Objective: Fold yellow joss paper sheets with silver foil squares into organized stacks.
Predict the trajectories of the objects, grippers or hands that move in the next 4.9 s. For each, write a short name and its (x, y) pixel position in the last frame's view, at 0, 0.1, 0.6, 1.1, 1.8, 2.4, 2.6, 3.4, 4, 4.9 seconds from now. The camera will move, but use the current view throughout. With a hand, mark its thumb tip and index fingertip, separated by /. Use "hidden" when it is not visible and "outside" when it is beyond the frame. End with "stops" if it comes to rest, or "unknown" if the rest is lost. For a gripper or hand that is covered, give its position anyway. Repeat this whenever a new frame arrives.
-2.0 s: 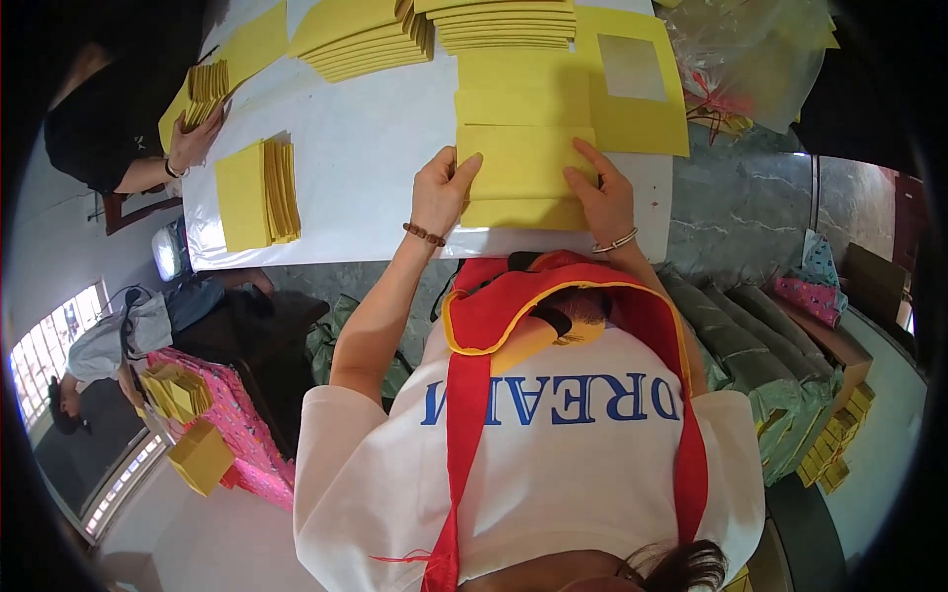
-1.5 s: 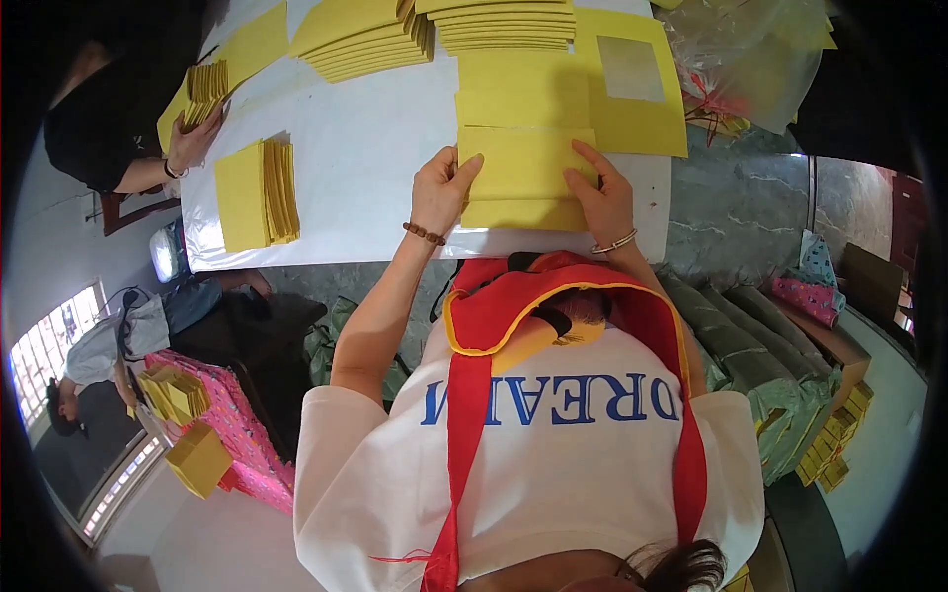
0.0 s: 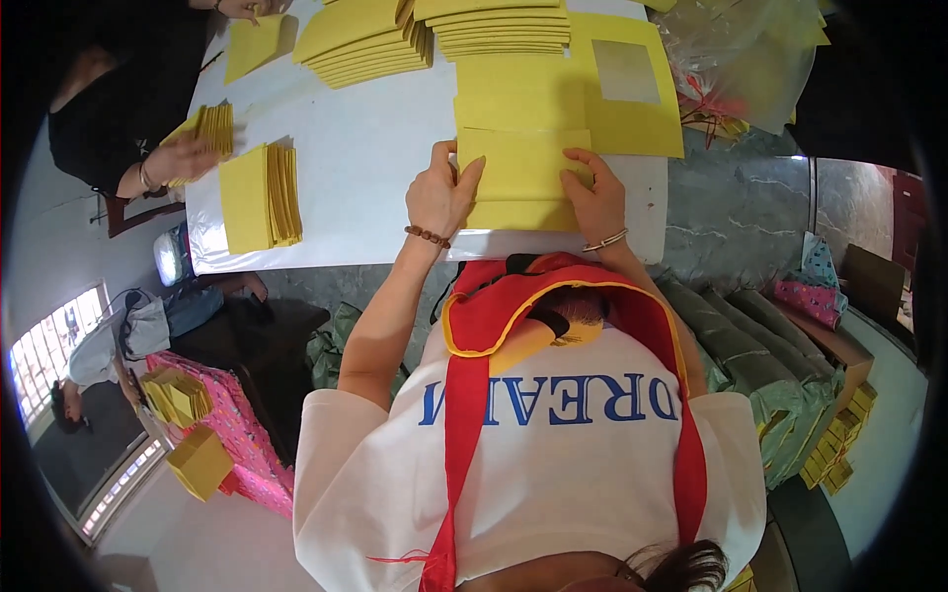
folded yellow joss paper bundle: (523, 163) (522, 163) (522, 163) (519, 163) (524, 160) (520, 164) (520, 162) (520, 164) (525, 159) (347, 9)
left hand: (481, 163)/(457, 154) (482, 165)/(456, 149) (543, 157)/(541, 125) (546, 161)/(542, 125) (542, 160)/(543, 123) (537, 155)/(536, 126) (538, 157)/(540, 131) (551, 208)/(566, 164) (543, 211)/(559, 164) (326, 42)/(342, 16)
right hand: (565, 176)/(567, 157) (566, 174)/(568, 154) (564, 174)/(566, 154) (565, 177)/(567, 156) (529, 220)/(530, 181) (549, 233)/(554, 190) (549, 234)/(555, 190) (588, 211)/(588, 180) (590, 199)/(589, 182) (592, 199)/(589, 182)

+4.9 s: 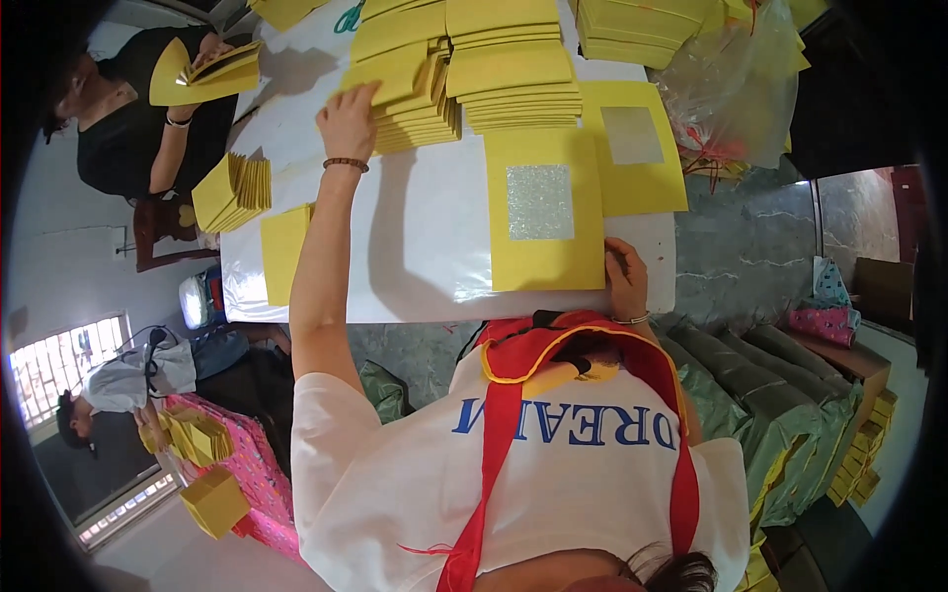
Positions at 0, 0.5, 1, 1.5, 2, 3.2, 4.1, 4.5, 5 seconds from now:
folded yellow joss paper bundle: (385, 78) (395, 81) (366, 74) (466, 121) (564, 210) (573, 228) (560, 257) (557, 260) (555, 264)
left hand: (367, 109)/(381, 85) (374, 122)/(392, 96) (345, 115)/(344, 83) (431, 147)/(433, 123) (556, 263)/(573, 223) (502, 289)/(511, 251) (520, 280)/(536, 258) (523, 302)/(530, 278) (521, 303)/(530, 279)
right hand: (609, 257)/(607, 241) (610, 257)/(609, 242) (612, 256)/(609, 242) (631, 243)/(635, 223) (631, 210)/(596, 195) (633, 209)/(620, 185) (601, 282)/(593, 261) (590, 309)/(582, 286) (590, 305)/(574, 282)

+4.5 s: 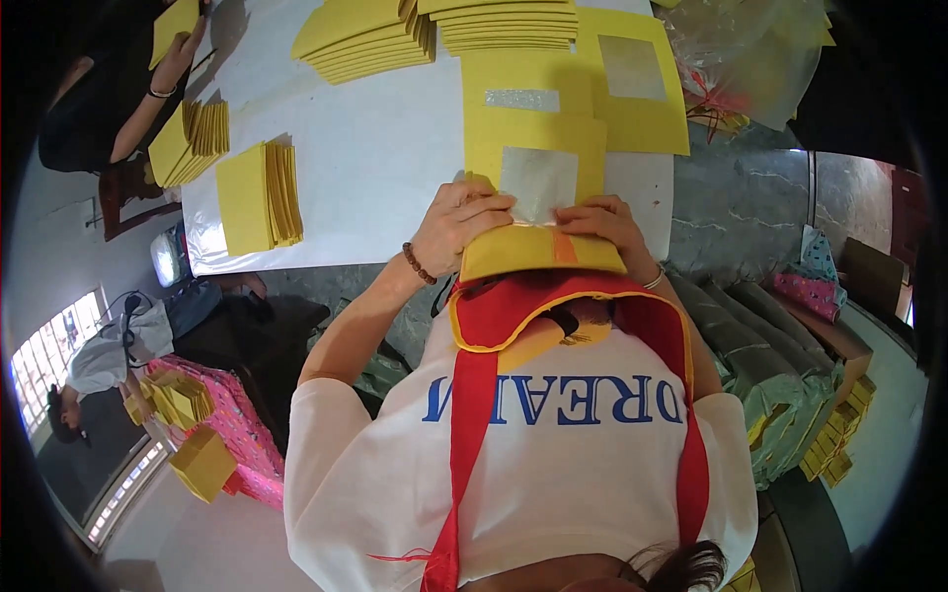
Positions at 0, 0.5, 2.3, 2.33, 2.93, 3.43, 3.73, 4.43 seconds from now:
folded yellow joss paper bundle: (538, 197) (535, 201) (530, 173) stops
left hand: (499, 242)/(507, 216) (497, 243)/(506, 217) (489, 165)/(461, 133) (488, 167)/(459, 135) (558, 192)/(562, 145) (558, 197)/(561, 151) (551, 196)/(561, 150) (533, 197)/(537, 147)
right hand: (574, 252)/(565, 227) (574, 248)/(557, 221) (574, 185)/(573, 170) (574, 185)/(573, 170) (573, 179)/(571, 163) (575, 191)/(585, 165) (540, 248)/(542, 205) (537, 241)/(532, 199)

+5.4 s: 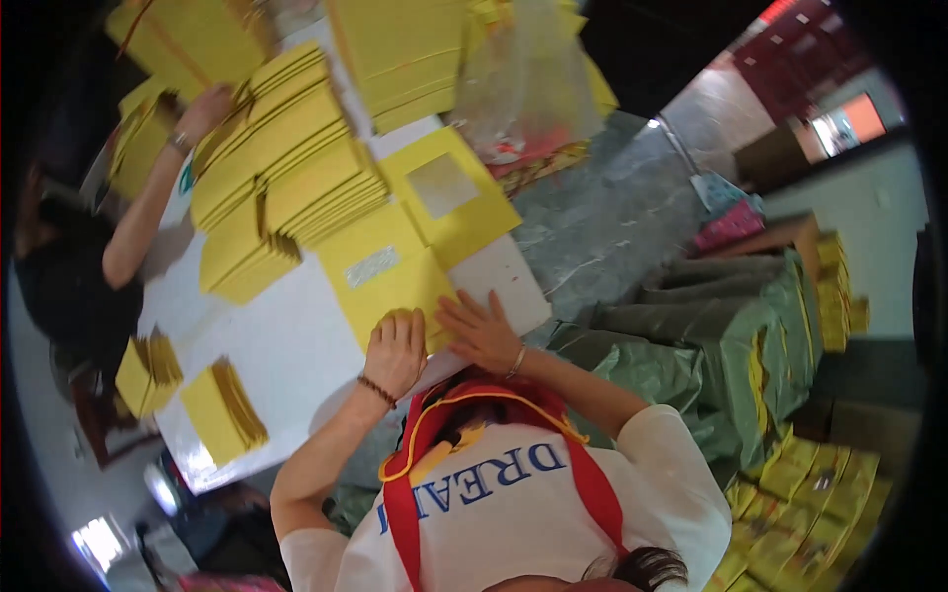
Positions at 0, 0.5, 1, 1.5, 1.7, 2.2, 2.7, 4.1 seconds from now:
folded yellow joss paper bundle: (403, 306) (409, 319) (209, 220) (241, 232) (241, 232) (236, 231) (230, 249) (230, 249)
left hand: (424, 345)/(419, 311) (376, 318)/(386, 288) (200, 257)/(201, 220) (242, 254)/(249, 226) (256, 256)/(249, 228) (243, 247)/(234, 222) (340, 317)/(335, 299) (362, 344)/(354, 328)
right hand: (452, 348)/(441, 311) (464, 329)/(474, 283) (465, 324)/(469, 290) unknown

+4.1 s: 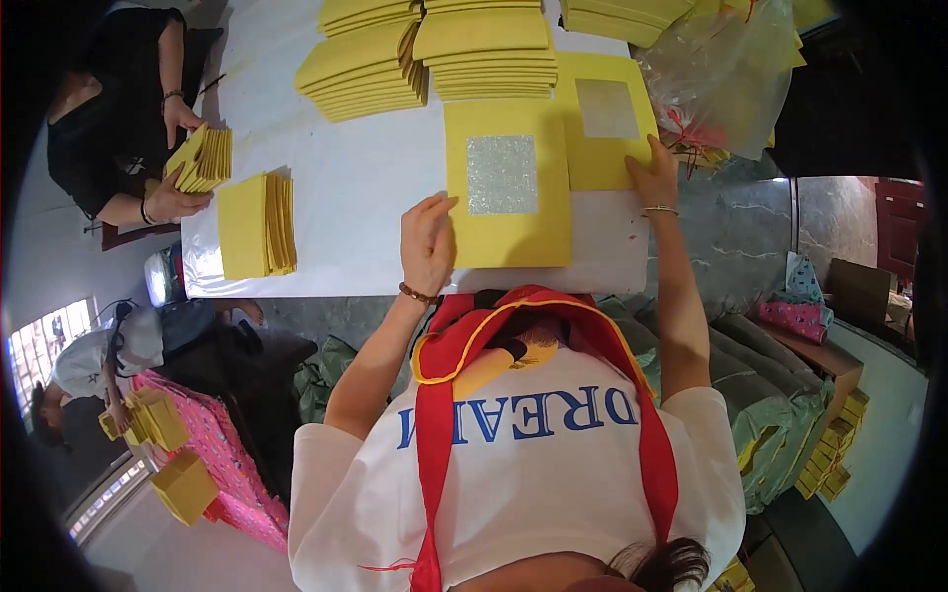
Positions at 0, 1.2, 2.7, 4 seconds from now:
yellow joss sheets with silver foil: (505, 181) (504, 171) (504, 165) (616, 138)
left hand: (447, 221)/(447, 200) (468, 222)/(470, 223) (465, 213)/(471, 211) (500, 255)/(509, 219)
right hand: (627, 163)/(650, 135) (551, 230)/(556, 202) (563, 243)/(566, 191) (659, 164)/(657, 143)

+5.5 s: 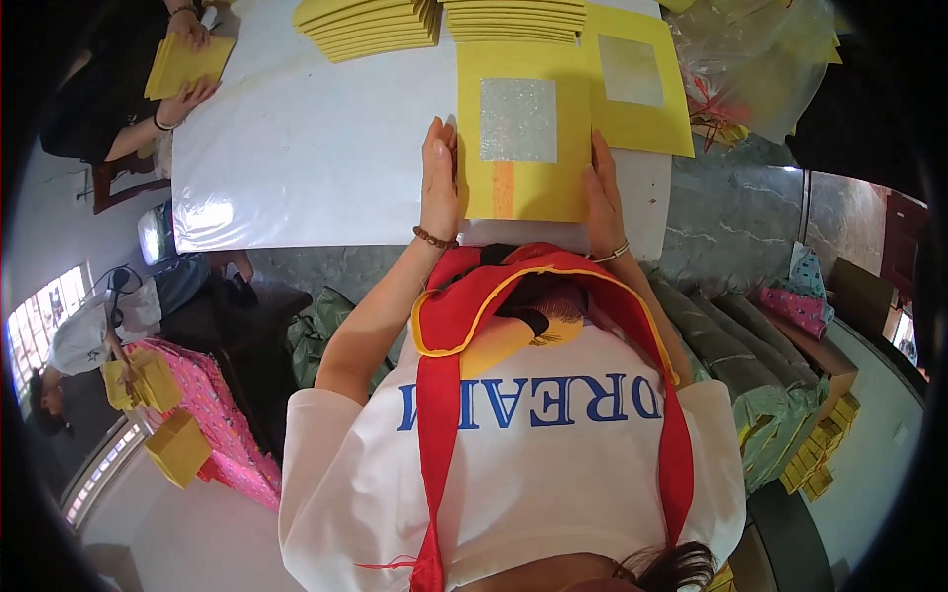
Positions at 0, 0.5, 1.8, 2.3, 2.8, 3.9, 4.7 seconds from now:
left hand: (434, 144)/(437, 121) (493, 218)/(503, 196) (482, 176)/(492, 173) (480, 178)/(488, 175) (488, 193)/(536, 174) (497, 186)/(495, 182) (489, 175)/(489, 175)
right hand: (584, 171)/(594, 135) (574, 202)/(568, 178) (573, 194)/(571, 170) (571, 194)/(572, 168) (573, 179)/(574, 166) (576, 193)/(577, 158) (568, 195)/(575, 149)

